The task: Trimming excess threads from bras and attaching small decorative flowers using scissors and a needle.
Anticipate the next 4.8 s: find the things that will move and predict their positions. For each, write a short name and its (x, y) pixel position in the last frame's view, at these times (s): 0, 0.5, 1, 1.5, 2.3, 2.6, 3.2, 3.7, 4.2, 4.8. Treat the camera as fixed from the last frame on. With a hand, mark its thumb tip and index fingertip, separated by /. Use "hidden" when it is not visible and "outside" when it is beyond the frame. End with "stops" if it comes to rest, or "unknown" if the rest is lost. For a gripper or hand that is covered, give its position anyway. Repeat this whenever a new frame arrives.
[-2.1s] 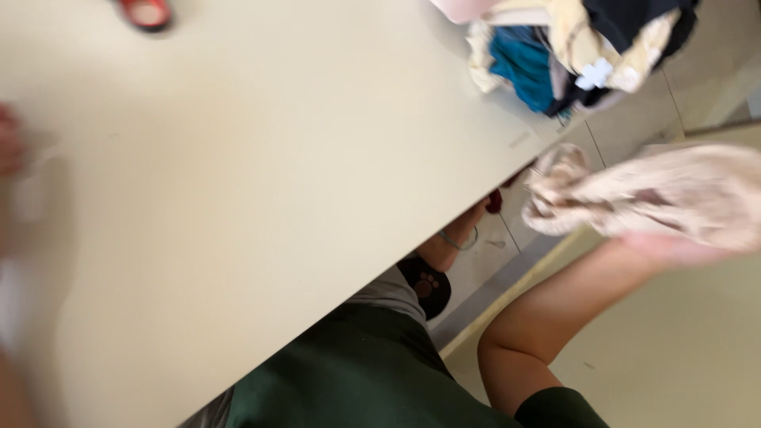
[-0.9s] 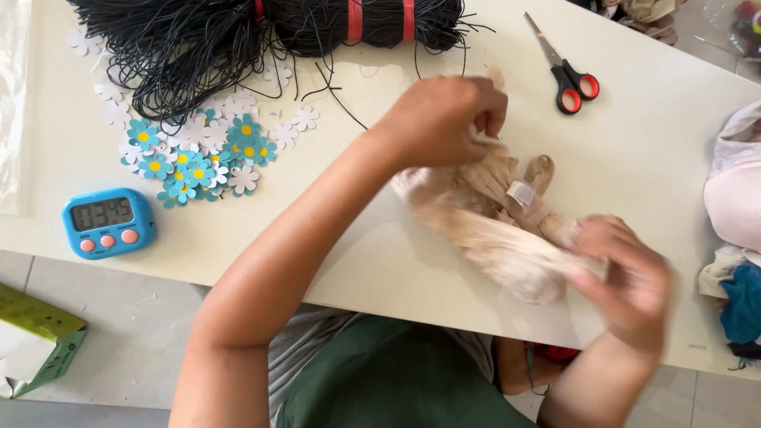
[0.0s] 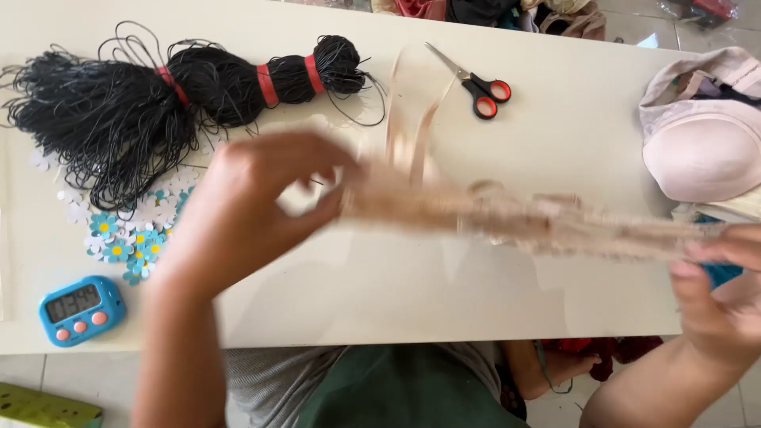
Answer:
beige lace bra: (499, 214) (425, 214) (444, 194) (463, 164) (465, 169) (472, 173) (477, 181) (477, 173) (481, 177) (479, 184)
left hand: (341, 189)/(360, 180) (350, 129)/(349, 125) (384, 152)/(381, 143) (392, 151)/(390, 133) (390, 153)/(402, 135) (448, 270)/(457, 245) (473, 254)/(456, 256) (392, 164)/(388, 173) (408, 165)/(407, 165) (394, 157)/(395, 131)
right hand: (691, 256)/(702, 251) (570, 137)/(576, 119) (507, 182)/(502, 156) (465, 236)/(458, 240) (429, 296)/(427, 296) (478, 241)/(473, 242) (476, 226)/(487, 255) (470, 230)/(457, 218) (448, 246)/(446, 218) (510, 189)/(501, 174)

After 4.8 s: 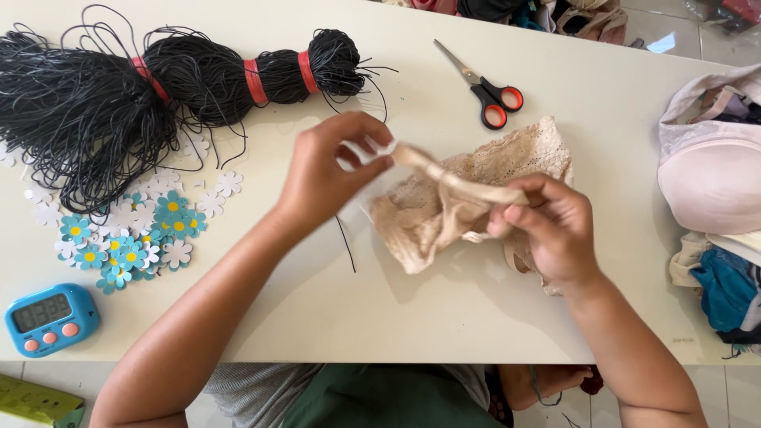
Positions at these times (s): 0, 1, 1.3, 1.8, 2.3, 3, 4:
beige lace bra: (476, 202) (488, 219) (484, 216) (482, 198) (479, 211) (477, 225) (485, 199)
left hand: (386, 167)/(388, 140) (426, 197)/(418, 187) (436, 204)/(424, 200) (429, 239)/(439, 223) (440, 234)/(429, 243) (432, 225)/(431, 182) (450, 226)/(437, 225)
right hand: (508, 210)/(500, 192) (528, 169)/(546, 147) (454, 217)/(460, 192) (446, 232)/(460, 215) (475, 254)/(493, 237) (498, 234)/(492, 177) (457, 243)/(462, 222)

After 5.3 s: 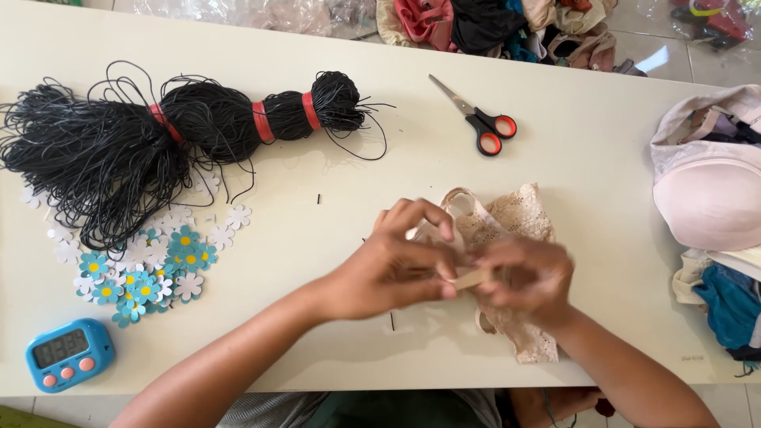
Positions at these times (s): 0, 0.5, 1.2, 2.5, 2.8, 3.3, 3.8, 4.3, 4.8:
beige lace bra: (499, 238) (508, 237) (502, 235) (489, 279) (475, 281) (436, 250) (430, 243) (414, 225) (434, 226)
left hand: (454, 293)/(441, 287) (454, 306)/(434, 300) (442, 293)/(425, 289) (425, 279)/(415, 282) (410, 254)/(415, 258) (346, 180)/(362, 166) (385, 210)/(410, 213) (433, 289)/(459, 278) (446, 295)/(442, 281)
right hand: (478, 279)/(474, 265) (459, 301)/(462, 285) (451, 297)/(454, 283) (490, 255)/(500, 266) (525, 227)/(538, 239) (495, 226)/(480, 218) (429, 308)/(416, 306) (487, 241)/(502, 246) (543, 220)/(547, 238)

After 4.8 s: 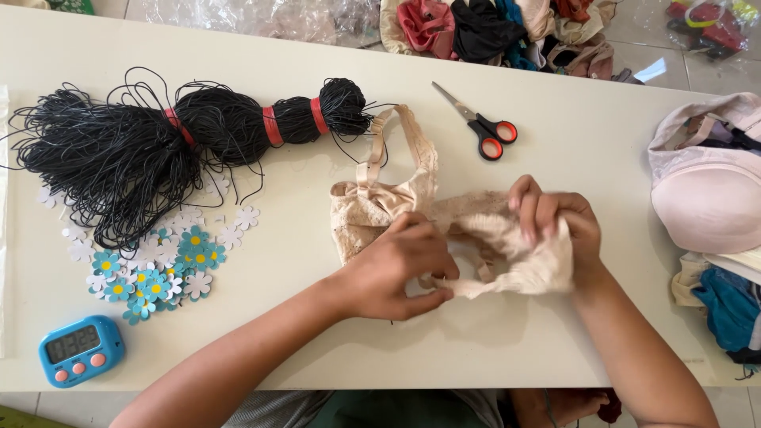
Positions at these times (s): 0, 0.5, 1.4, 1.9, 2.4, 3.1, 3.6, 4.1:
beige lace bra: (440, 226) (435, 222) (435, 238) (425, 228) (400, 218) (411, 220) (404, 207) (405, 213)
left hand: (452, 292)/(448, 279) (441, 241)/(437, 266) (422, 230)/(431, 222) (399, 204)/(422, 199) (433, 286)/(467, 224) (440, 257)/(438, 257) (444, 272)/(435, 269) (454, 280)/(453, 283)
right hand: (546, 220)/(550, 238) (489, 275)/(484, 273) (630, 250)/(620, 264) (557, 205)/(551, 213) (447, 273)/(444, 267) (447, 270)/(452, 252) (446, 275)/(453, 265) (466, 293)/(474, 278)

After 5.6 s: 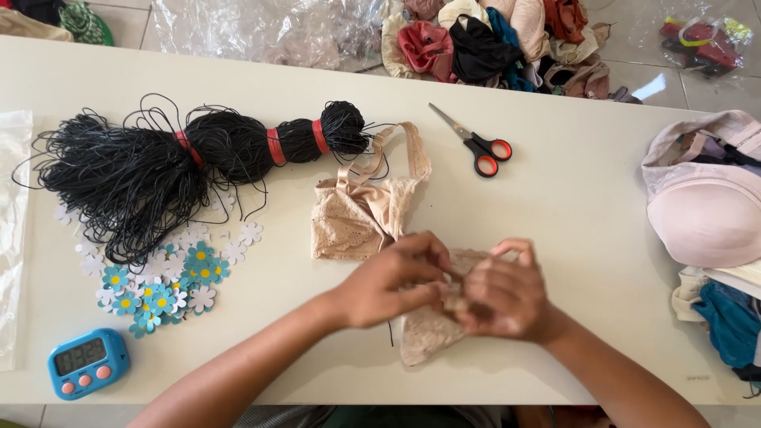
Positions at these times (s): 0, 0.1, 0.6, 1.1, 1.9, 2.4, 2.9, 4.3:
beige lace bra: (398, 232) (398, 235) (402, 243) (415, 242) (413, 253) (437, 253) (444, 259) (467, 279)
left hand: (446, 299)/(435, 306) (452, 310)/(436, 307) (450, 314)/(430, 319) (428, 290)/(419, 306) (432, 254)/(451, 254) (452, 301)/(453, 287) (407, 242)/(391, 227) (290, 151)/(300, 124)
right hand: (454, 315)/(469, 301) (446, 312)/(458, 307) (449, 319)/(460, 306) (472, 295)/(482, 290) (501, 260)/(503, 254) (532, 202)/(535, 190) (471, 282)/(493, 279) (470, 257)/(475, 258)

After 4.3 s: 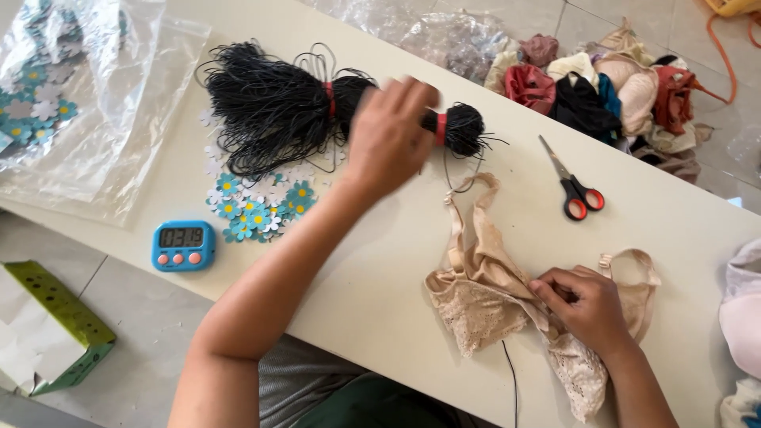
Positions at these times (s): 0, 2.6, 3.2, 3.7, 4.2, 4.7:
beige lace bra: (529, 303) (592, 295) stops
short piece of black cord: (512, 376) (453, 266) (430, 323) hidden hidden hidden
right hand: (532, 287)/(535, 289) (460, 270)/(456, 264) (414, 309)/(421, 316) (392, 383)/(394, 386) (493, 185)/(486, 179) (480, 179)/(477, 178)

